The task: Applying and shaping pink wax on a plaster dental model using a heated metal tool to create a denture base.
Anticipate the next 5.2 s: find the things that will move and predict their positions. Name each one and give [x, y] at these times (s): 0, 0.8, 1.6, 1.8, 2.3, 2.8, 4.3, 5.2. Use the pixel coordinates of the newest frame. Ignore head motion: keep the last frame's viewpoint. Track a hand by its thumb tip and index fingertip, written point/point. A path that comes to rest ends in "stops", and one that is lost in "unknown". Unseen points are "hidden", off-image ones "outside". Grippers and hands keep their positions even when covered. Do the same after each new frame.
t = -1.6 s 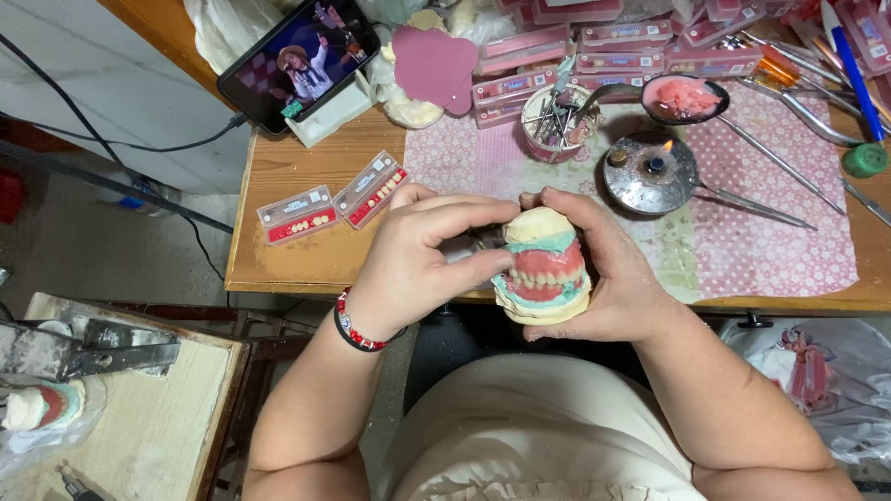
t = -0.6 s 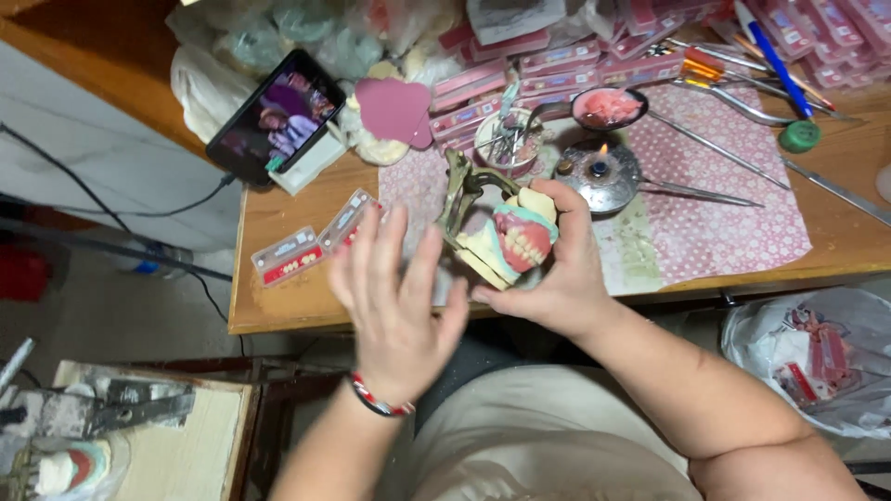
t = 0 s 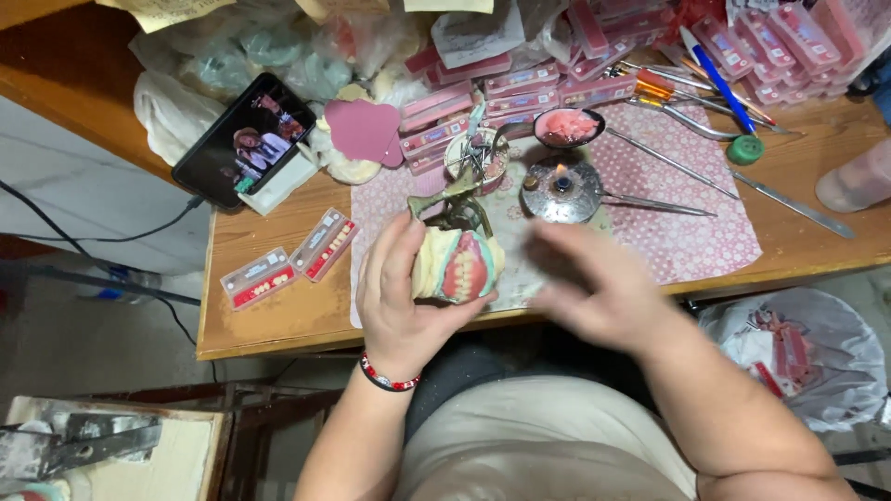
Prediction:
plaster dental model with pink wax dentures on a metal articulator: [455, 253] [290, 281] [333, 294] [386, 273] [451, 243] [460, 240] [460, 246] [454, 245]
double-ended metal wax spatula: [657, 206] [495, 266] [636, 91] [635, 80] [697, 162] [641, 183] [630, 149] [643, 176]
left hand: [493, 291]/[415, 230] [355, 304]/[235, 267] [392, 324]/[279, 268] [440, 309]/[344, 240] [493, 282]/[406, 205] [501, 275]/[417, 208] [501, 284]/[419, 214] [499, 284]/[413, 214]
right hand: [536, 304]/[542, 228] [490, 285]/[473, 263] [611, 152]/[611, 151] [616, 111]/[626, 115] [669, 152]/[658, 107] [633, 179]/[624, 172] [638, 144]/[624, 139] [655, 169]/[638, 169]

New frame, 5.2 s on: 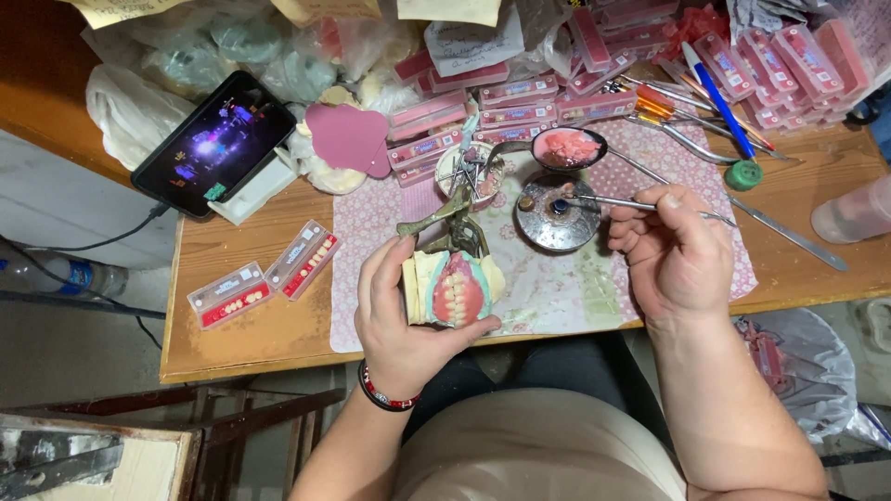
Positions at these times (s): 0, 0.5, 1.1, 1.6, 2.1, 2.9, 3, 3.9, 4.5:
double-ended metal wax spatula: [649, 207] [634, 231] [556, 268] [556, 265] [560, 272] [583, 253] [622, 218] [641, 209] [636, 216]
left hand: [497, 319]/[408, 244] [497, 319]/[406, 248] [504, 338]/[414, 250] [505, 337]/[415, 249] [505, 339]/[415, 252] [500, 335]/[411, 249] [497, 333]/[409, 248] [492, 323]/[403, 243] [498, 328]/[410, 246]
right hand: [662, 201]/[643, 199] [647, 223]/[627, 225] [580, 265]/[561, 263] [579, 257]/[562, 258] [581, 269]/[562, 267] [591, 249]/[571, 249] [640, 208]/[620, 212] [655, 194]/[635, 203] [654, 203]/[636, 210]

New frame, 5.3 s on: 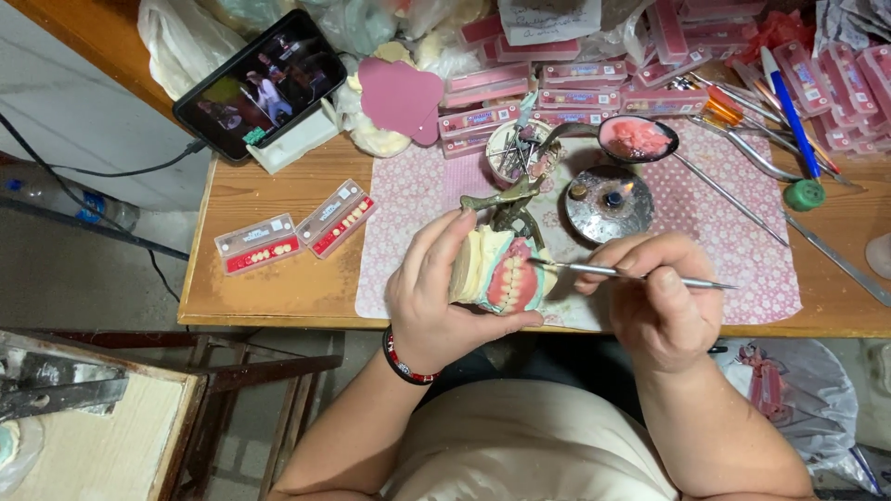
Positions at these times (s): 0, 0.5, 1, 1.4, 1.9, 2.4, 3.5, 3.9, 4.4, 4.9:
double-ended metal wax spatula: [632, 274] [614, 260] [612, 263] [612, 260] [610, 265] [623, 257] [702, 179] [700, 202] [626, 263] [606, 264]
right hand: [658, 274]/[629, 270] [638, 256]/[607, 256] [641, 254]/[610, 257] [638, 254]/[607, 257] [638, 258]/[609, 262] [652, 248]/[623, 254] [733, 170]/[702, 168] [729, 189]/[697, 195] [656, 259]/[626, 258] [635, 257]/[602, 258]

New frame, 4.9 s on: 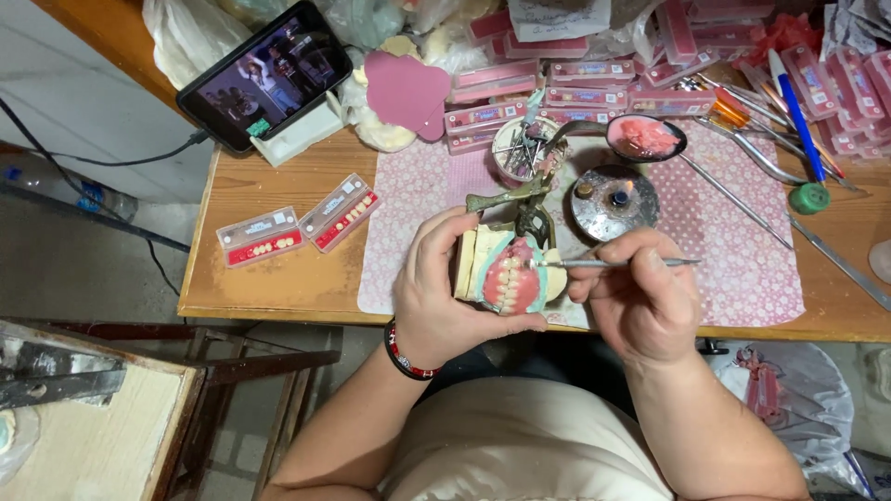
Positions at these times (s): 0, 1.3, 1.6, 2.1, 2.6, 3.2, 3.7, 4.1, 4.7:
plaster dental model with pink wax dentures on a metal articulator: [508, 264] [508, 260] [491, 253] [568, 269] [538, 302] [415, 230] [452, 240] [459, 233] [482, 231]
double-ended metal wax spatula: [613, 263] [759, 220] [594, 303] [666, 243] [643, 290] [495, 278] outside outside [674, 254]
round metal alcohol burner: [614, 205] [614, 205] [614, 205] [614, 205] [614, 205] [614, 205] [614, 205] [614, 205] [621, 181]
left hand: [546, 325]/[468, 220] [541, 315]/[464, 218] [541, 291]/[435, 227] [522, 347]/[485, 306] [511, 347]/[483, 253] [438, 272]/[331, 217] [451, 288]/[384, 223] [464, 295]/[409, 203] [474, 283]/[440, 202]
right hand: [643, 256]/[609, 257] [781, 220]/[740, 199] [536, 352]/[581, 314] [581, 338]/[653, 270] [576, 347]/[634, 287] [457, 352]/[486, 293] [786, 358]/outside outside [685, 221]/[652, 251]

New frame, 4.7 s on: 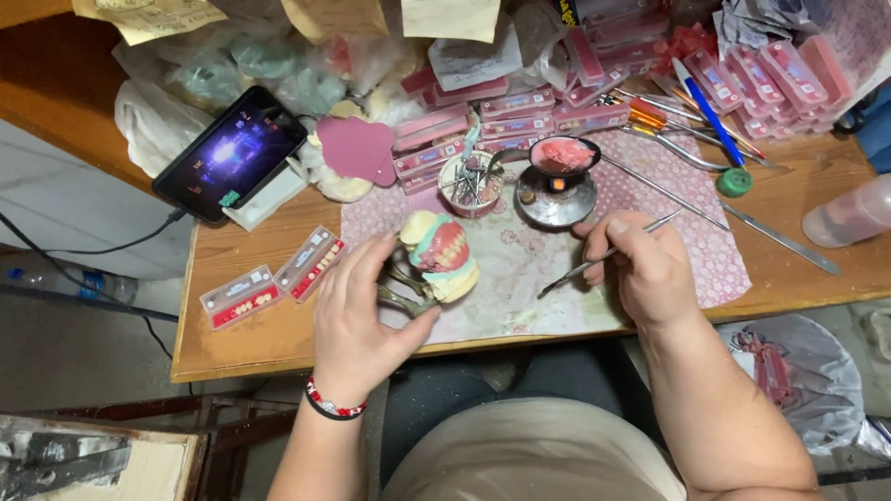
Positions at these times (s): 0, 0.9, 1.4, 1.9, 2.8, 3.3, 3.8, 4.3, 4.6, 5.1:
plaster dental model with pink wax dentures on a metal articulator: [433, 260] [503, 252] [502, 255] [501, 254] [499, 254] [496, 253] stops
double-ended metal wax spatula: [610, 253] [642, 186] [642, 188] [646, 187] [646, 188] [645, 189] [644, 189] [652, 183] stops
left hand: [435, 309]/[389, 241] [505, 312]/[461, 249] [508, 314]/[462, 252] [508, 317]/[459, 282] [505, 316]/[450, 292] stops
right hand: [611, 222]/[591, 253] [642, 170]/[622, 174] [643, 173]/[621, 177] [648, 171]/[624, 177] [655, 174]/[625, 179] [652, 176]/[624, 179] [652, 174]/[624, 179] [665, 168]/[644, 174] [660, 169]/[641, 176] [670, 175]/[650, 177]

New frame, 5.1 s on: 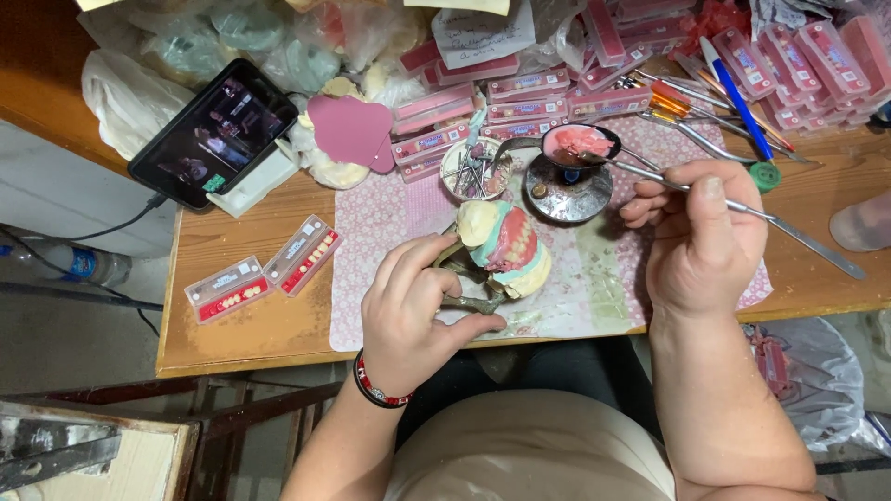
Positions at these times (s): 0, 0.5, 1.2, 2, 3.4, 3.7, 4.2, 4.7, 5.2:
double-ended metal wax spatula: [682, 189] [667, 190] [681, 182] [679, 205] [670, 220] [676, 176] [647, 233] [607, 257] [605, 262]
right hand: [704, 176]/[678, 177] [679, 187]/[662, 182] [706, 172]/[680, 173] [703, 195]/[675, 199] [697, 214]/[665, 215] [694, 161]/[664, 165] [676, 222]/[641, 227] [635, 250]/[610, 252] [627, 254]/[606, 257]

